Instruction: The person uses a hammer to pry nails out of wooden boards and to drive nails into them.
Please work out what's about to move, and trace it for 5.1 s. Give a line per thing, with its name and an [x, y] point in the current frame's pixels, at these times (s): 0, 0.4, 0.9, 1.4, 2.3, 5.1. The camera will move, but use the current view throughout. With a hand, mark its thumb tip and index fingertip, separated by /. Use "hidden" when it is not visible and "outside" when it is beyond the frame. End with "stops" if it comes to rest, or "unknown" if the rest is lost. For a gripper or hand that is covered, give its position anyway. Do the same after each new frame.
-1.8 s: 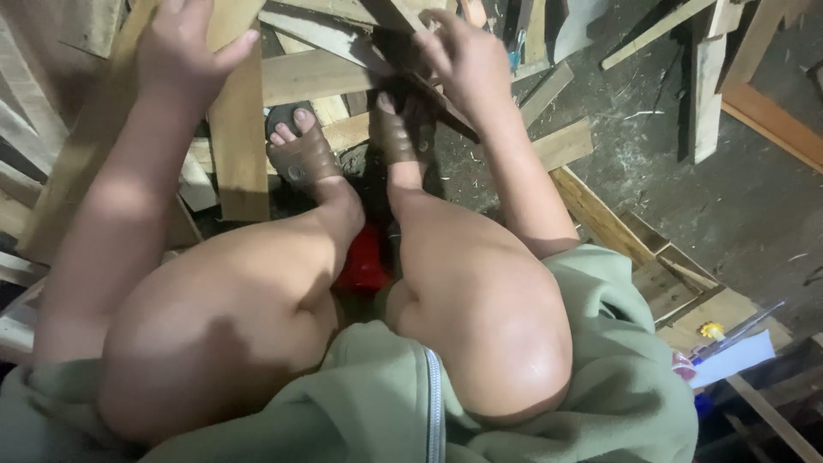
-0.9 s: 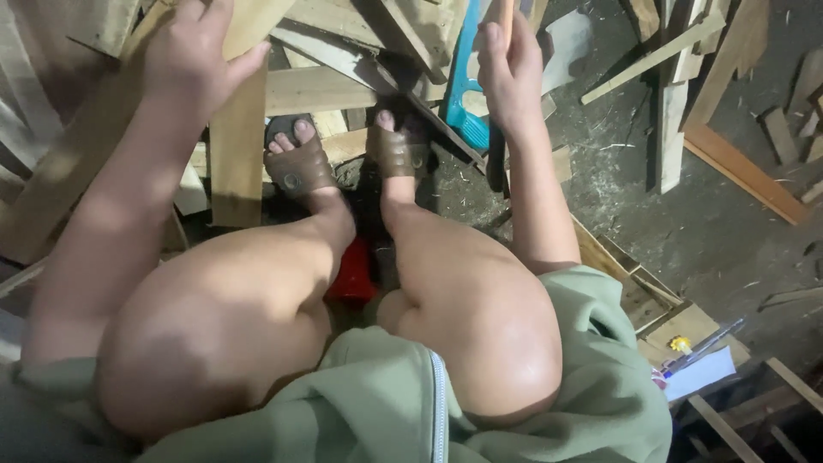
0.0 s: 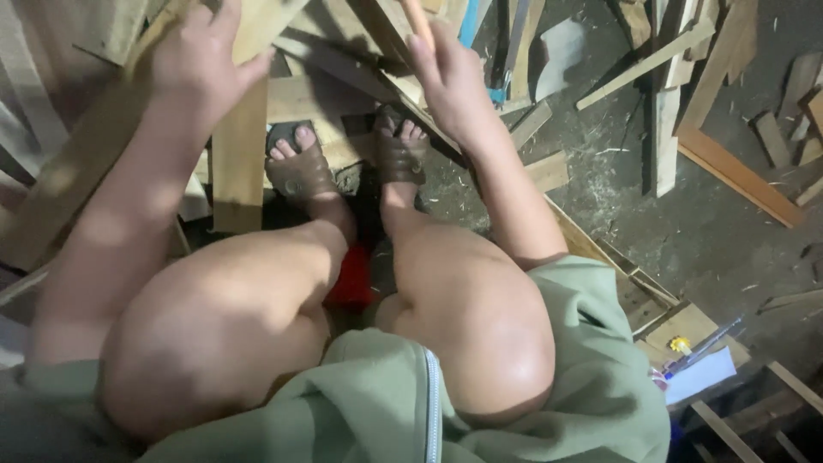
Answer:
claw hammer with orange and black handle: [426, 39] [415, 32] [435, 22] [408, 33] [437, 23] hidden
pale flat wooden board: [256, 28] [259, 24] [265, 11] [266, 13] [264, 20] [275, 29]
left hand: [269, 51]/outside [267, 51]/outside [268, 49]/outside [272, 53]/outside [268, 61]/outside [279, 73]/[240, 6]
right hand: [414, 37]/[410, 50] [403, 36]/[399, 40] [422, 31]/[417, 14] [399, 44]/[395, 39] [425, 34]/[421, 49] outside

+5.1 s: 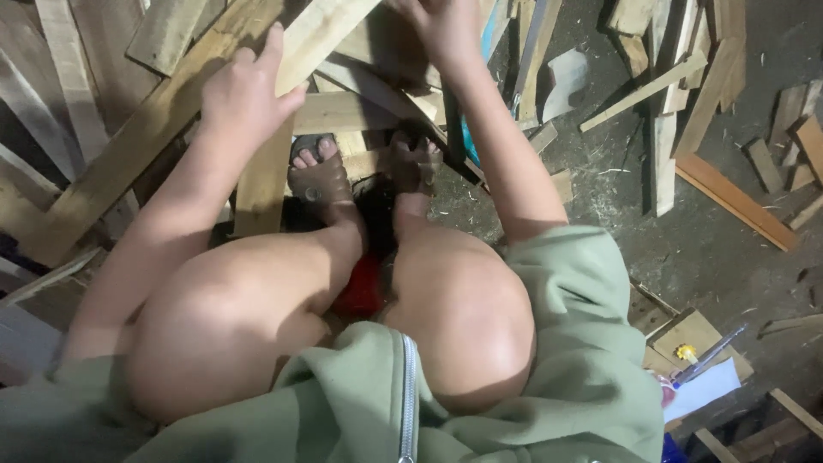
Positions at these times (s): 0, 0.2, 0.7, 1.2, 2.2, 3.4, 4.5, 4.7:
claw hammer with orange and black handle: hidden [468, 22] [445, 57] [436, 63] [426, 78] [423, 81] [449, 84] [422, 80]
pale flat wooden board: [302, 49] [300, 50] [297, 60] [293, 62] [290, 64] [296, 58] stops
left hand: [303, 88]/[273, 28] [300, 87]/[270, 29] [296, 93]/[267, 39] stops
right hand: [405, 2]/outside [428, 30]/[451, 28] [413, 64]/[431, 54] [408, 72]/[425, 64] [420, 83]/[429, 90] [421, 86]/[431, 80] [434, 82]/[428, 73] [416, 89]/[421, 85]

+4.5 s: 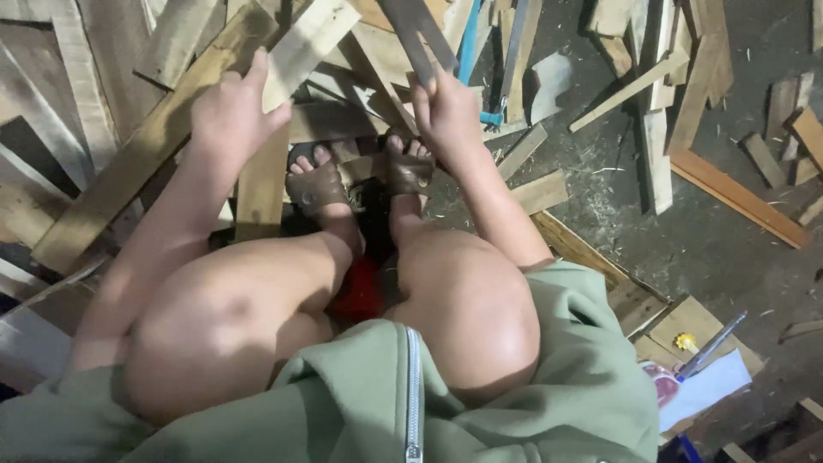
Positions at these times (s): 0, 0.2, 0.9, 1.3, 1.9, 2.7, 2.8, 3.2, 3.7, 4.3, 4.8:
claw hammer with orange and black handle: [428, 81] [404, 79] [427, 84] [437, 75] [444, 46] [443, 59] [443, 59] [443, 59] [441, 62] [470, 69] [439, 99]
pale flat wooden board: [289, 64] [287, 65] [289, 67] [289, 69] [272, 64] [287, 80] [286, 79] [287, 83] stops
thin brown wooden slat: [378, 82] [378, 82] [378, 82] [378, 82] [378, 82] [383, 64] [383, 66] [392, 74] [391, 91] stops
left hand: [289, 102]/[257, 50] [288, 105]/[258, 53] [291, 103]/[258, 50] [289, 107]/[257, 55] [272, 106]/[239, 56] [289, 116]/[258, 77] [284, 119]/[254, 77] [288, 118]/[262, 70] stops
right hand: [414, 81]/[409, 73] [399, 89]/[404, 85] [415, 85]/[409, 58] [420, 73]/[420, 81] [442, 60]/[454, 59] [394, 106]/[389, 61] [406, 105]/[392, 67] [408, 109]/[396, 76] [435, 79]/[452, 72] [455, 76]/[462, 91] [430, 115]/[437, 122]

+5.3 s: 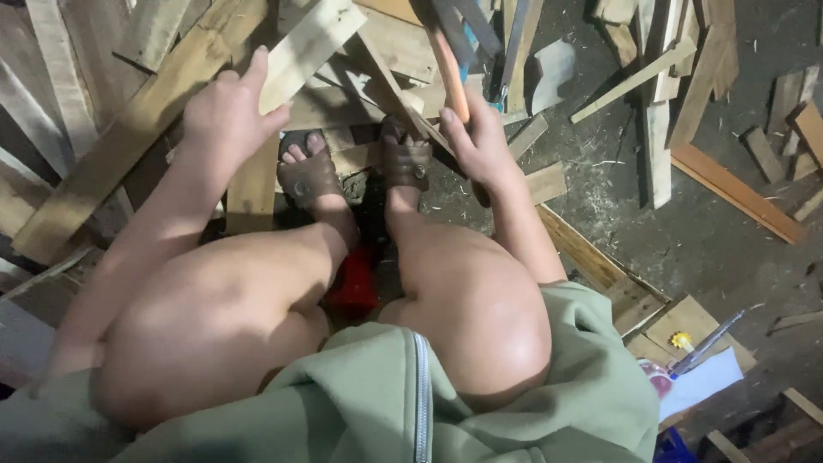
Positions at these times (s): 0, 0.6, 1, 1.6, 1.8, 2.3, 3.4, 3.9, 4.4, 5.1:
claw hammer with orange and black handle: [457, 98] [421, 102] [456, 75] [435, 61] [437, 66] [437, 66] [439, 67] [454, 79] [398, 108] [415, 97]
pale flat wooden board: [287, 68] [287, 74] [281, 75] [282, 82] [280, 79] [259, 62] [256, 54] [253, 56] [251, 62] [257, 60]
thin brown wooden slat: [387, 84] [387, 84] [387, 84] [387, 84] [378, 88] [358, 68] [357, 86] stops
left hand: [287, 111]/[258, 53] [289, 110]/[259, 54] [283, 111]/[253, 57] [279, 117]/[251, 62] [279, 118]/[250, 62] [261, 96]/[235, 39] [253, 89]/[234, 20] [254, 89]/[228, 31] [257, 95]/[227, 35] [258, 96]/[238, 33]
right hand: [441, 113]/[447, 122] [416, 122]/[418, 126] [440, 84]/[451, 97] [416, 78]/[442, 60] [384, 111]/[397, 103] [363, 100]/[369, 101] [441, 94]/[463, 84] [444, 114]/[446, 110] [421, 147]/[408, 126] [428, 140]/[415, 115]

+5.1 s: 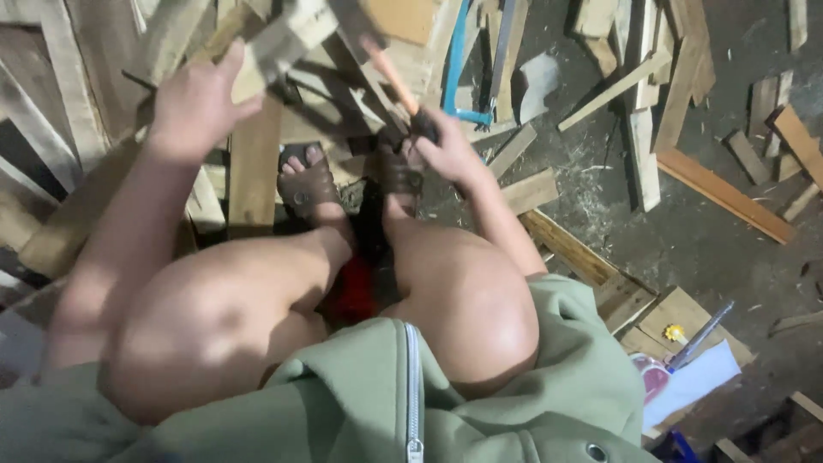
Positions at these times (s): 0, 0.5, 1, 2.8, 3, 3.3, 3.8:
claw hammer with orange and black handle: [406, 99] [413, 98] [422, 54] [426, 42] stops
right hand: [420, 139]/[408, 117] [421, 140]/[412, 127] [420, 88]/[436, 89] unknown

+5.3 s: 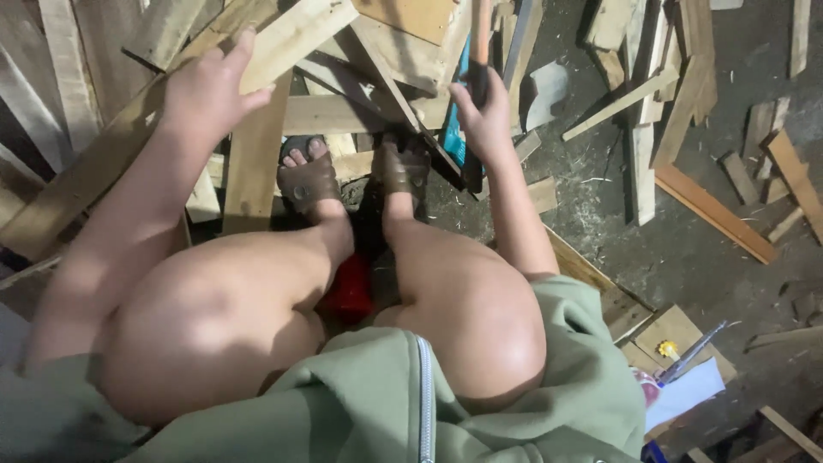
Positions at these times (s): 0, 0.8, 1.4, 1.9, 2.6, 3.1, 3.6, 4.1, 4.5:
claw hammer with orange and black handle: [480, 54] [424, 93] [424, 103] [438, 103] [411, 123] [427, 108] [423, 107] [412, 101] [446, 108]
pale flat wooden board: [270, 54] [272, 47] [274, 54] [256, 49] [246, 42] [254, 37] [259, 40] [264, 35] [270, 46]
left hand: [267, 91]/[244, 30] [274, 85]/[248, 23] [268, 95]/[244, 32] [253, 87]/[234, 26] [241, 83]/[221, 35] [245, 81]/[226, 22] [255, 84]/[234, 19] [263, 80]/[238, 26] [265, 83]/[244, 22]
right hand: [452, 83]/[461, 79] [428, 121]/[435, 125] [419, 127]/[421, 120] [428, 128]/[432, 131] [410, 152]/[413, 149] [418, 133]/[422, 128] [415, 133]/[420, 130] [417, 132]/[420, 124] [432, 123]/[437, 125]

